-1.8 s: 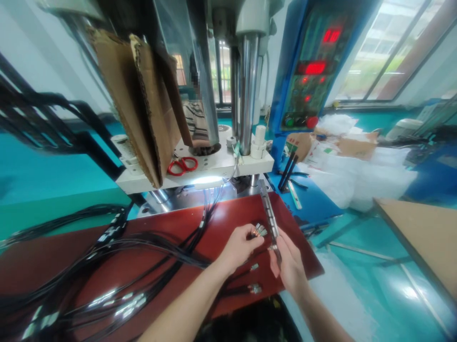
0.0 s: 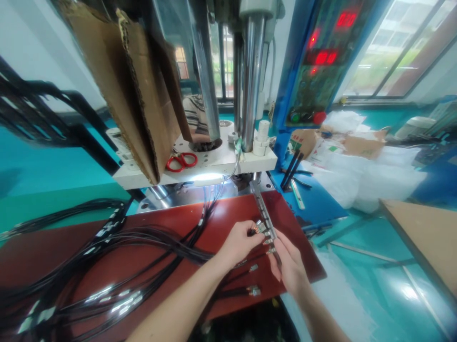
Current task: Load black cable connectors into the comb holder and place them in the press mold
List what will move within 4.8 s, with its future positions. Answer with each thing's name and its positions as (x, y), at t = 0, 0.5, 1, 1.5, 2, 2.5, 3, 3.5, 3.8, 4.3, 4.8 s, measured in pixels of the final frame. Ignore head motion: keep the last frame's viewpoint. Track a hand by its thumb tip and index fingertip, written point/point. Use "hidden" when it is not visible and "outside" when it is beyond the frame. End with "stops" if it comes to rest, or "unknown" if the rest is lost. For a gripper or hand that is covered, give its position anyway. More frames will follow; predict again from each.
left hand: (263, 234)/(258, 238) (260, 228)/(253, 231) (261, 231)/(258, 236) (258, 226)/(255, 231) (255, 214)/(254, 222) (256, 215)/(251, 221) (254, 214)/(250, 217) (254, 215)/(248, 219) (251, 216)/(248, 219) (248, 207)/(244, 211) (246, 210)/(243, 216)

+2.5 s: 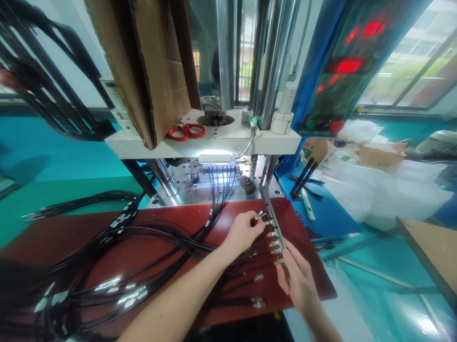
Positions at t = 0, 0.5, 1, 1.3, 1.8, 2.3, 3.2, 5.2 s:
metal comb holder bar: (274, 223) (271, 225) (273, 222) (272, 225) (273, 223) (270, 225) (264, 224) (276, 245)
bunch of black cables with metal connectors: (206, 250) (204, 249) (205, 253) (205, 253) (207, 257) (212, 259) (176, 240) (176, 240)
bunch of black cables with molded connectors: (207, 228) (207, 228) (207, 228) (207, 228) (207, 228) (207, 228) (204, 219) (217, 210)
left hand: (264, 223)/(259, 228) (264, 221)/(259, 224) (263, 222)/(257, 226) (259, 223)/(256, 225) (258, 213)/(253, 217) (255, 216)/(251, 222) (218, 199)/(214, 192) (231, 196)/(246, 197)
right hand: (282, 248)/(276, 236) (278, 249)/(273, 237) (281, 251)/(276, 237) (278, 251)/(274, 237) (278, 248)/(276, 236) (276, 250)/(272, 239) (273, 245)/(273, 244) (246, 161)/(246, 165)

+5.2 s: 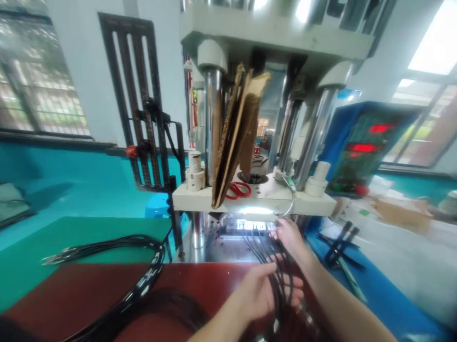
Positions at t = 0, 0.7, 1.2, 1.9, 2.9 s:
metal comb holder bar: (251, 229) (328, 267) (365, 307) (340, 319) (338, 320)
bunch of black cables with molded connectors: (277, 285) outside outside (314, 301) (315, 306)
left hand: (275, 263)/(288, 264) outside outside (321, 279)/(318, 287) (323, 282)/(321, 285)
right hand: (280, 219)/(279, 222) (391, 285)/(385, 287) outside (354, 333)/(346, 317) (347, 333)/(350, 328)

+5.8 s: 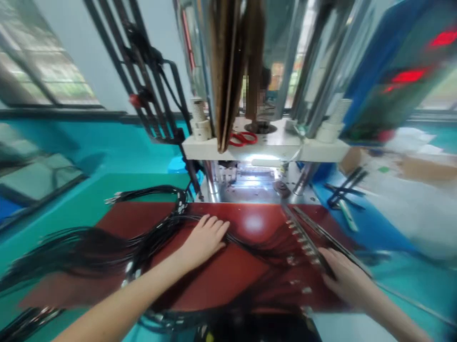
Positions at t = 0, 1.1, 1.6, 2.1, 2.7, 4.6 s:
bunch of black cables with metal connectors: (232, 241) (233, 191) (239, 195) (249, 189) (248, 197) (249, 196)
left hand: (224, 242)/(230, 226) (230, 192)/(230, 194) (232, 195)/(231, 198) (248, 191)/(248, 183) (245, 186)/(252, 178) unknown

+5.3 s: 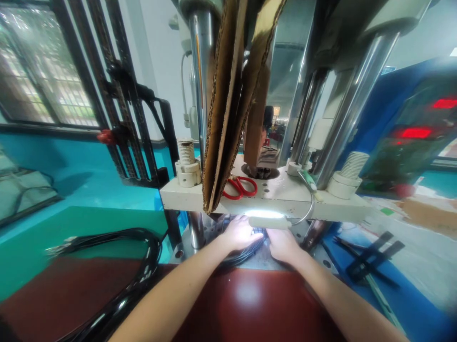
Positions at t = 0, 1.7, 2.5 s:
left hand: (263, 235)/(261, 222) (234, 224)/(241, 218) (236, 223)/(242, 214)

